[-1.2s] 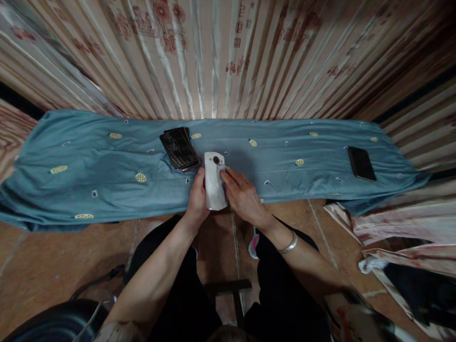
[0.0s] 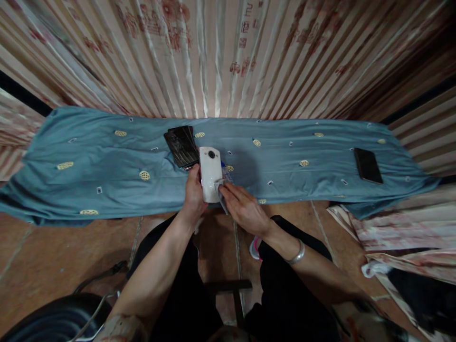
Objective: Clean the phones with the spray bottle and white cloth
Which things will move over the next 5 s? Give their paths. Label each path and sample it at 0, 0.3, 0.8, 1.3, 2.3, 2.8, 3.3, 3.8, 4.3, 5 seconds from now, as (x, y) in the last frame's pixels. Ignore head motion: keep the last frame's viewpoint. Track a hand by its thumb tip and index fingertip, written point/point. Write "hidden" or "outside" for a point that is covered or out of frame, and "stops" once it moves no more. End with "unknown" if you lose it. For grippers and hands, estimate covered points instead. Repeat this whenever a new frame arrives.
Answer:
white smartphone: (211, 174) (210, 173) (211, 173) (212, 176) (227, 184) (230, 187) (231, 189) (230, 187) (226, 183) (218, 179)
small white cloth: (221, 192) (220, 194) (212, 193) (210, 191) (222, 180) (229, 178) (232, 175) (236, 174) (233, 177) (227, 182)
left hand: (200, 160)/(209, 164) (196, 159)/(210, 162) (197, 160)/(210, 163) (197, 161)/(211, 163) (217, 171)/(224, 171) (225, 174)/(230, 174) (229, 176)/(235, 173) (225, 173)/(232, 174) (218, 168)/(227, 170) (210, 164)/(218, 165)
right hand: (227, 200)/(216, 188) (227, 201)/(215, 191) (220, 202)/(208, 193) (213, 203)/(202, 195) (226, 188)/(216, 175) (233, 180)/(224, 166) (237, 177)/(228, 162) (241, 174)/(233, 160) (237, 177)/(230, 164) (231, 185)/(222, 176)

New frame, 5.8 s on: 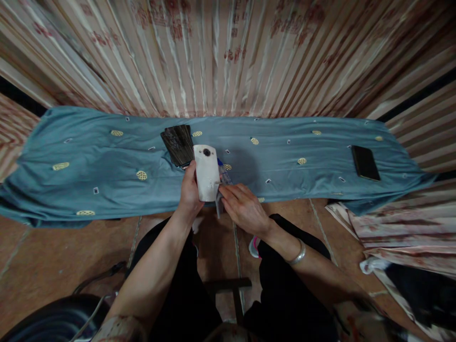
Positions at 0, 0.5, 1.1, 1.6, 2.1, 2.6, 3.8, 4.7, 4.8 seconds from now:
white smartphone: (207, 173) (207, 172) (210, 173) (217, 176) (224, 181) (226, 185) (233, 191) stops
small white cloth: (218, 198) (215, 197) (209, 199) (214, 192) (220, 178) (223, 171) (233, 174) (239, 173) (239, 173)
left hand: (194, 158)/(209, 160) (191, 160)/(209, 158) (192, 158)/(213, 156) (200, 161)/(221, 160) (213, 165)/(224, 172) (216, 170)/(226, 169) (230, 176)/(238, 175) (225, 173)/(235, 177) (224, 172)/(235, 177)
right hand: (224, 198)/(216, 188) (220, 199)/(213, 191) (215, 202)/(205, 196) (216, 198)/(206, 190) (223, 190)/(212, 179) (225, 187)/(215, 173) (240, 175)/(231, 160) (245, 172)/(236, 161) (245, 171)/(237, 161)

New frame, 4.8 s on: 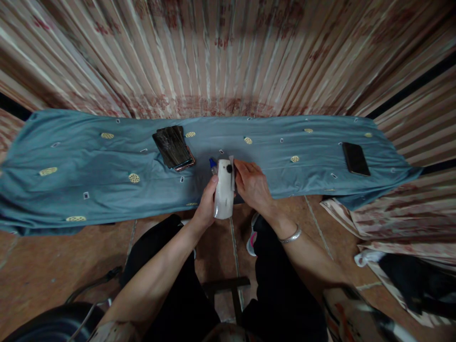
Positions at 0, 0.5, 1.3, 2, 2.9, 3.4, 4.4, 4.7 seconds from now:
white smartphone: (224, 189) (221, 187) (213, 182) (205, 177) (202, 175) (204, 176) (218, 185) (220, 187)
small white cloth: (232, 173) (232, 174) (225, 182) (219, 199) (211, 203) (201, 204) (214, 186) (219, 178)
left hand: (217, 173)/(228, 178) (210, 168)/(225, 170) (197, 163)/(217, 161) (186, 159)/(209, 159) (181, 160)/(207, 159) (184, 162)/(208, 159) (214, 171)/(218, 175) (218, 174)/(222, 173)
right hand: (238, 171)/(230, 162) (237, 173)/(228, 164) (228, 182)/(219, 174) (222, 199)/(213, 192) (215, 202)/(207, 198) (206, 208)/(197, 202) (219, 190)/(209, 180) (221, 185)/(213, 178)

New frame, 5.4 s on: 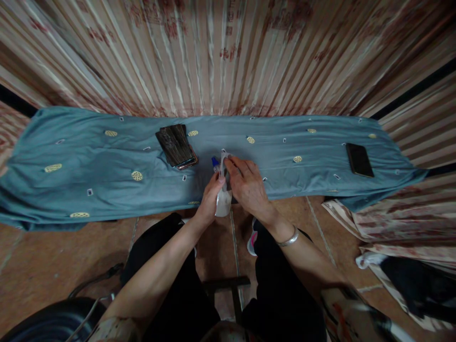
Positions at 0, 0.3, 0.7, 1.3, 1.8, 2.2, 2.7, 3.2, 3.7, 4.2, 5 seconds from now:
white smartphone: (224, 188) (224, 188) (222, 186) (218, 181) (212, 177) (206, 175) (206, 173) (206, 173) (207, 174) (214, 177) (222, 185)
small white cloth: (225, 168) (229, 169) (230, 169) (228, 172) (223, 177) (218, 188) (215, 199) (210, 202) (206, 203) (211, 196) (225, 172)
left hand: (224, 176)/(229, 170) (223, 175)/(228, 170) (219, 173)/(225, 169) (209, 166)/(219, 170) (200, 162)/(209, 163) (193, 158)/(209, 159) (189, 156)/(209, 155) (187, 159)/(211, 156) (189, 158)/(210, 156) (200, 163)/(218, 161) (215, 168)/(223, 169)
right hand: (231, 173)/(222, 160) (235, 171)/(226, 159) (237, 170)/(229, 160) (232, 174)/(225, 164) (225, 181)/(219, 170) (223, 191)/(214, 182) (222, 199)/(215, 192) (218, 203)/(208, 197) (211, 204)/(202, 199) (215, 196)/(204, 191) (227, 180)/(217, 167)

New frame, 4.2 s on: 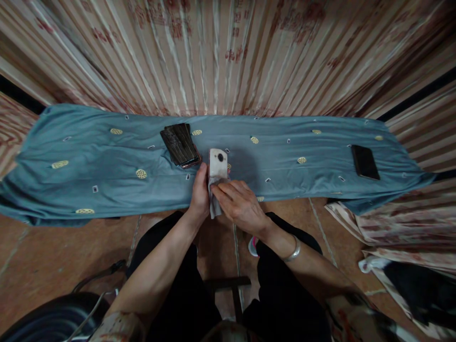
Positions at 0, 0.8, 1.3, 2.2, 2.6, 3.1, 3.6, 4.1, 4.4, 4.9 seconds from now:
white smartphone: (218, 177) (226, 184) (223, 181) (215, 174) (217, 175) (210, 171) (214, 167) (231, 164) (238, 161) (250, 160)
small white cloth: (214, 195) (229, 171) (229, 169) (217, 176) (212, 181) (210, 185) (219, 181) (236, 179) (243, 196) (257, 187)
left hand: (205, 162)/(222, 160) (219, 168)/(227, 169) (215, 165)/(225, 167) (200, 159)/(216, 159) (202, 161)/(221, 162) (191, 158)/(214, 156) (198, 150)/(216, 154) (215, 148)/(230, 151) (217, 147)/(229, 149) (223, 145)/(233, 149)
right hand: (219, 195)/(208, 190) (231, 179)/(221, 166) (233, 178)/(223, 162) (221, 194)/(207, 183) (217, 197)/(204, 187) (218, 200)/(202, 193) (218, 195)/(212, 183) (229, 190)/(230, 170) (241, 185)/(239, 168) (260, 173)/(257, 170)

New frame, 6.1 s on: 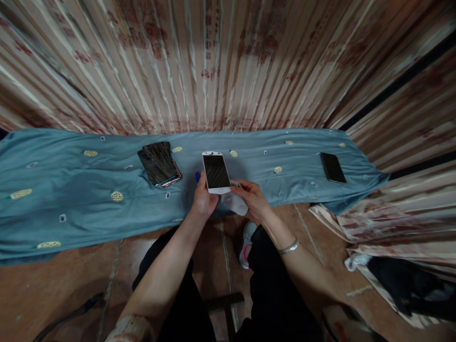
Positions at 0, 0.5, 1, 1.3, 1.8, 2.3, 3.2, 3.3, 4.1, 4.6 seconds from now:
white smartphone: (217, 172) (215, 174) (214, 176) (218, 180) (220, 189) (218, 187) (205, 177) (204, 177) (205, 175) (210, 177)
small white cloth: (236, 202) (238, 180) (212, 184) (216, 178) (220, 169) (220, 168) (211, 183) (211, 185) (203, 195) (204, 193)
left hand: (204, 171)/(217, 169) (203, 172)/(218, 170) (197, 172)/(219, 177) (204, 179)/(217, 176) (211, 184)/(220, 179) (211, 182)/(219, 179) (195, 175)/(207, 175) (194, 175)/(205, 175) (193, 174)/(205, 174) (195, 172)/(214, 178)
right hand: (230, 188)/(229, 183) (238, 180)/(234, 171) (215, 202)/(200, 189) (220, 195)/(205, 179) (224, 184)/(211, 165) (226, 181)/(217, 164) (219, 194)/(207, 183) (219, 196)/(207, 186) (213, 205)/(201, 198) (211, 206)/(199, 196)

